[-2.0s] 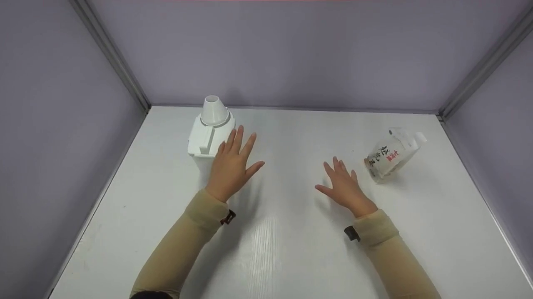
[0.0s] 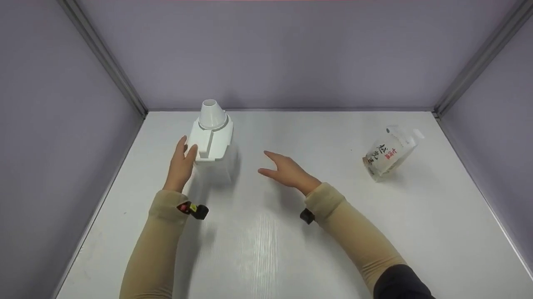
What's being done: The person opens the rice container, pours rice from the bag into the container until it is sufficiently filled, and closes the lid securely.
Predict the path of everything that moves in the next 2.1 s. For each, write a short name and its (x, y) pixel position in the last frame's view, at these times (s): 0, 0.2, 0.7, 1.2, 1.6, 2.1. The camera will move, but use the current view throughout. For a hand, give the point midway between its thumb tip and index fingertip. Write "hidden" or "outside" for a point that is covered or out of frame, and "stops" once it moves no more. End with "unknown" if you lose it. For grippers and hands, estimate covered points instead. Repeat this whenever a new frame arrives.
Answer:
right hand: (260, 161) (250, 158) (235, 152) (225, 148) (220, 145) (220, 148)

